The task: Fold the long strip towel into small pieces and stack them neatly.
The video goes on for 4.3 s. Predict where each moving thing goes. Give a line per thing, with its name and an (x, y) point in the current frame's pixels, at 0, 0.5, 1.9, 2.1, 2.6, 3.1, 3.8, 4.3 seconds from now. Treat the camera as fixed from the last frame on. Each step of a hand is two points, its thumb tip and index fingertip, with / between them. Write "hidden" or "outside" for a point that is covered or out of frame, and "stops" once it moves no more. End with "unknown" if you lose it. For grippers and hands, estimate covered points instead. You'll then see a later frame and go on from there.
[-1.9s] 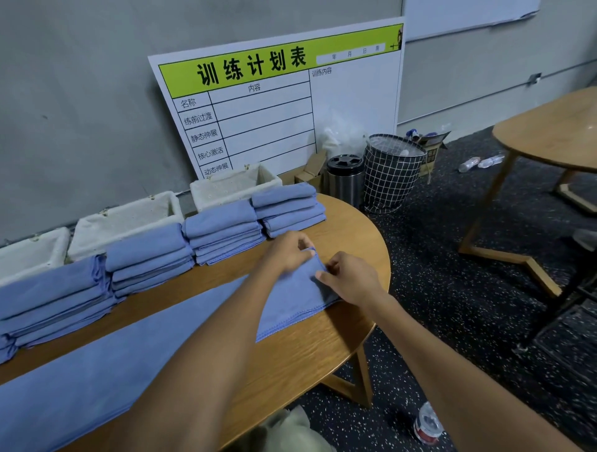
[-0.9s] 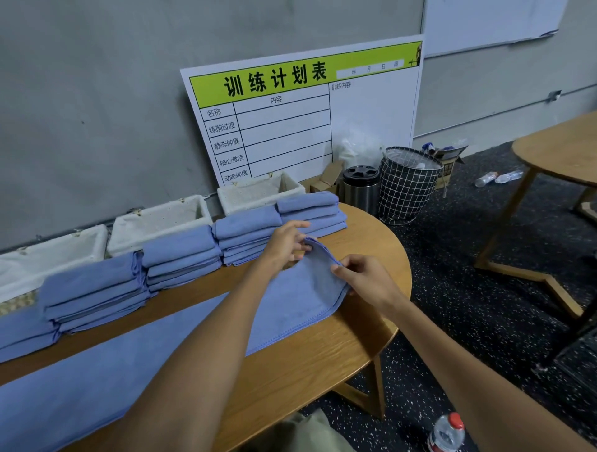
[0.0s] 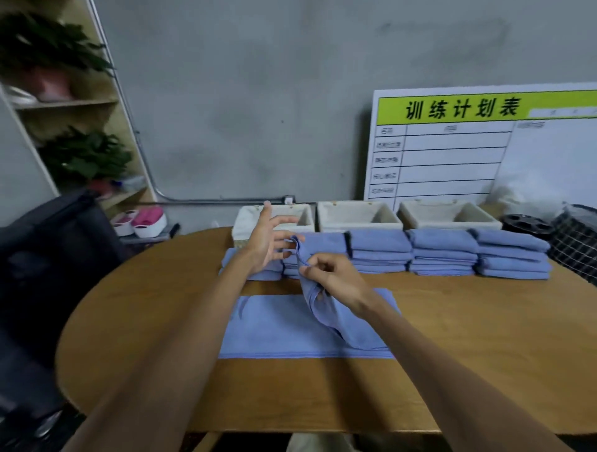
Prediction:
blue towel: (312, 326) (304, 321) (292, 327) (321, 327) (397, 337) (403, 334) (395, 328) (358, 329)
left hand: (269, 201)/(300, 224) (209, 238)/(232, 261) (259, 319)/(246, 294) (282, 319)/(269, 294) (452, 296)/(446, 293) (462, 307)/(461, 306) (443, 256)/(450, 267) (358, 201)/(377, 231)
right hand: (304, 269)/(311, 281) (217, 300)/(227, 314) (340, 304)/(334, 289) (377, 304)/(374, 290) (461, 301)/(464, 306) (468, 320)/(477, 328) (465, 309)/(470, 315) (376, 289)/(379, 294)

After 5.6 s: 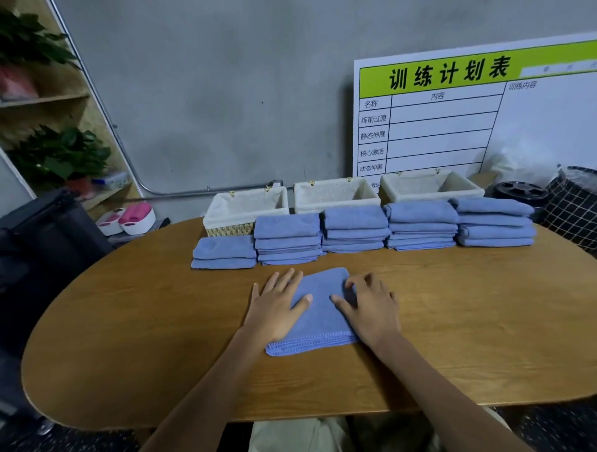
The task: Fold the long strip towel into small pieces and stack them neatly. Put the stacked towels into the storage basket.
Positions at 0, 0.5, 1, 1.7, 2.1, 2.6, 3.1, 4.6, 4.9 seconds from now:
blue towel: (315, 314) (318, 311) (326, 296) (315, 294) (316, 315) (316, 310) (253, 247) (225, 243) (220, 236)
left hand: (310, 296)/(299, 270) (296, 266)/(293, 282) (310, 249)/(310, 258) (283, 271)/(284, 262) (290, 304)/(301, 295) (307, 309)/(295, 293) (235, 233)/(227, 226) (218, 238)/(204, 239) (215, 221)/(203, 217)
right hand: (334, 295)/(348, 289) (336, 289)/(352, 286) (330, 257)/(328, 255) (332, 264)/(330, 250) (334, 300)/(331, 290) (323, 302)/(341, 284) (277, 235)/(287, 222) (248, 234)/(247, 218) (246, 216)/(243, 207)

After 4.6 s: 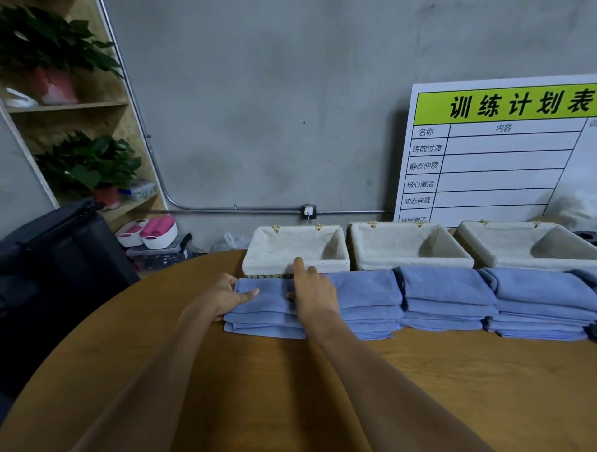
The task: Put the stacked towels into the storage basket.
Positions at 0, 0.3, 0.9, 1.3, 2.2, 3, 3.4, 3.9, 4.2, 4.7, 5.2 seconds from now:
lined wicker basket with lid: (296, 250) (296, 250) (294, 247) (301, 188) (592, 435) outside outside outside outside outside outside
blue towel: (366, 294) (366, 294) (366, 294) (366, 294) (366, 294) (366, 294) (366, 294) (366, 294) (360, 288) (370, 282) (438, 310)
left hand: (258, 288)/(239, 286) (258, 270)/(244, 262) (248, 251)/(248, 249) (249, 191)/(244, 188) (415, 380)/(352, 349) outside outside (373, 297)/(368, 324) (359, 278)/(352, 264) (369, 276)/(361, 259) (449, 290)/(419, 284)
right hand: (298, 290)/(299, 268) (303, 270)/(299, 258) (341, 238)/(339, 230) (353, 177)/(355, 164) outside (535, 357)/(522, 335) (489, 345)/(480, 330) (470, 337)/(462, 323) (461, 331)/(457, 316) (466, 333)/(455, 315) (475, 283)/(446, 290)

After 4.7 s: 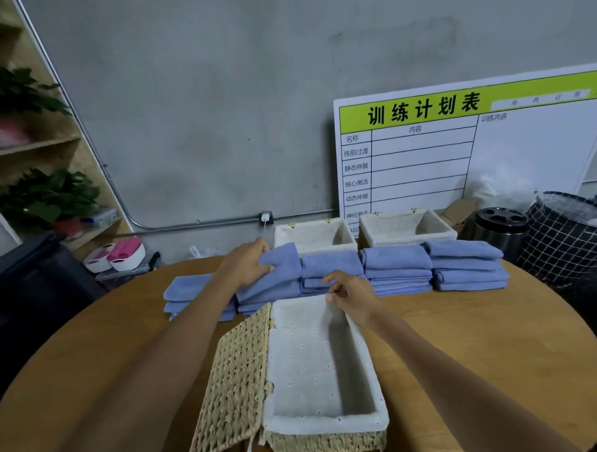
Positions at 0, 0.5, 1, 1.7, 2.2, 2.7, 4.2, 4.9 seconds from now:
lined wicker basket with lid: (320, 371) (323, 385) (323, 385) (325, 382) (330, 402) (332, 404) (342, 379) (342, 379)
blue towel: (273, 270) (296, 282) (312, 309) (321, 319) (338, 325) (353, 343) (311, 358) (301, 372)
left hand: (269, 266)/(264, 254) (296, 267)/(285, 266) (302, 302)/(289, 293) (285, 329)/(277, 310) (306, 347)/(303, 322) (301, 356)/(298, 330) (261, 315)/(270, 312) (298, 369)/(292, 346)
right hand: (329, 296)/(324, 284) (300, 260)/(302, 267) (310, 288)/(323, 275) (318, 296)/(325, 275) (334, 302)/(335, 279) (349, 317)/(351, 292) (313, 334)/(321, 302) (304, 361)/(307, 309)

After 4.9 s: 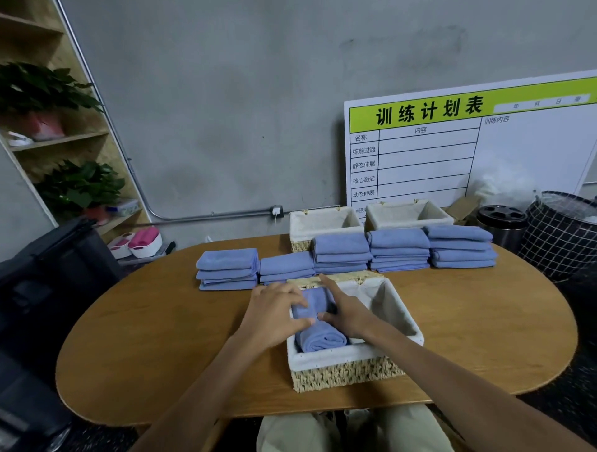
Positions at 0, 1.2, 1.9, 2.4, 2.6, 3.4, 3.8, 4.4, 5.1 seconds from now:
blue towel: (286, 267) (286, 267) (286, 267) (293, 263) (291, 257) (356, 287) (355, 313) (357, 317) (355, 321)
left hand: (315, 315)/(309, 300) (313, 351)/(308, 313) (286, 247)/(290, 252) (291, 264)/(286, 260) (288, 260)/(287, 251) (336, 279)/(325, 273) (347, 321)/(341, 314) (356, 336)/(348, 299) (351, 348)/(347, 303)
right hand: (319, 314)/(321, 274) (327, 333)/(321, 299) (323, 255)/(323, 249) (315, 271)/(316, 267) (316, 267)/(317, 264) (354, 272)/(364, 243) (369, 313)/(354, 275) (366, 334)/(351, 302) (371, 343)/(354, 302)

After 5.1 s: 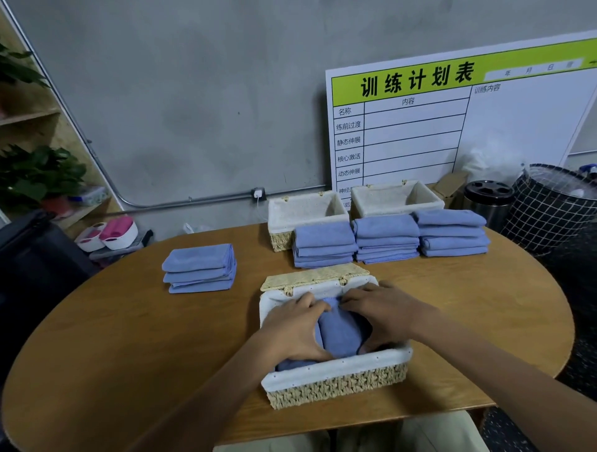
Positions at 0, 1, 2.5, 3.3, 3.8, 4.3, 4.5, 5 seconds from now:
blue towel: (199, 262) (210, 266) (291, 326) (294, 330) stops
blue towel: (201, 284) (201, 284) (201, 284) (201, 284) (201, 284) (212, 277) (205, 278) (264, 257)
left hand: (335, 357)/(331, 304) (214, 261)/(219, 248) (289, 332)/(283, 302) (288, 364)/(287, 301) (232, 263)/(238, 267) (212, 270)/(221, 259) (208, 270)/(206, 262) (256, 241)/(257, 228)
right hand: (357, 351)/(339, 303) (265, 270)/(269, 271) (297, 320)/(303, 272) (307, 350)/(296, 300) (290, 262)/(292, 263) (280, 256)/(282, 260) (284, 252)/(283, 256) (272, 238)/(279, 226)

